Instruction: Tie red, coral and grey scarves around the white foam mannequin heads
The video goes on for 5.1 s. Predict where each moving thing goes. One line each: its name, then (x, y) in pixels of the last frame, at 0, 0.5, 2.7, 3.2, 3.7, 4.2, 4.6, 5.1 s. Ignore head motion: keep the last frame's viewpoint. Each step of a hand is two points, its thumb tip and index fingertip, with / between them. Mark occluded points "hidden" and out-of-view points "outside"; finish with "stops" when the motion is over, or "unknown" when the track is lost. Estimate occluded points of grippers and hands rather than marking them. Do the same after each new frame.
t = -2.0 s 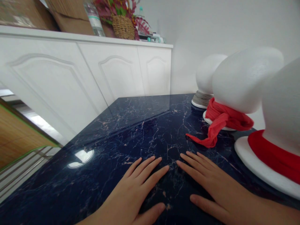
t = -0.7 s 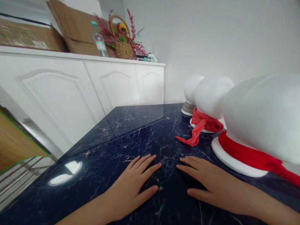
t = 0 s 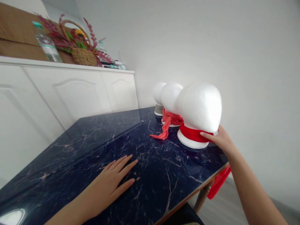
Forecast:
white foam mannequin head: (199, 113) (201, 111) (112, 116) stops
red scarf: (197, 135) (194, 133) (143, 152) (144, 152) (136, 159) (138, 160) (137, 161) (133, 168)
left hand: (133, 181)/(138, 162) (133, 182)/(138, 163) (125, 163)/(127, 147) (129, 154)/(128, 152) (121, 164)/(119, 166) (121, 163)/(116, 168) (110, 171)/(106, 173) (98, 174)/(92, 176)

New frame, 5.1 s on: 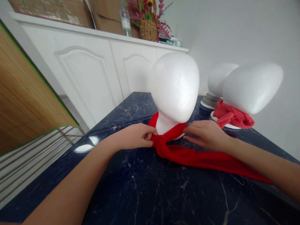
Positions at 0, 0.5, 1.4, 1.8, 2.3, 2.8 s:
red scarf: (169, 149) (170, 148) (164, 147) (167, 145) (171, 142) (160, 130)
left hand: (151, 143)/(148, 142) (153, 145)/(148, 143) (148, 139)/(156, 134) (147, 141)/(145, 140) (154, 141)/(156, 137) (132, 127)/(134, 126)
right hand: (185, 135)/(182, 132) (180, 134)/(179, 135) (173, 142)/(168, 131) (187, 132)/(185, 130) (201, 131)/(198, 128) (211, 125)/(207, 122)

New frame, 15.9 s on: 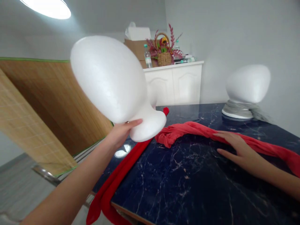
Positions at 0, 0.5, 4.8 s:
white foam mannequin head: (117, 88) (117, 111) (126, 111)
left hand: (143, 121)/(141, 110) (125, 128)/(126, 123) unknown

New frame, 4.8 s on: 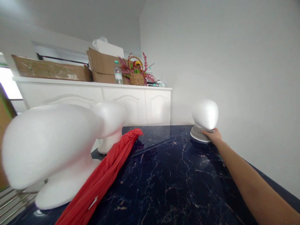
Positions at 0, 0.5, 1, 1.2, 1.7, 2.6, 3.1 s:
white foam mannequin head: hidden (201, 121) (226, 136) (223, 154) (177, 154) (177, 151) (177, 151)
grey scarf: hidden (203, 139) (217, 178) (216, 212) outside outside outside

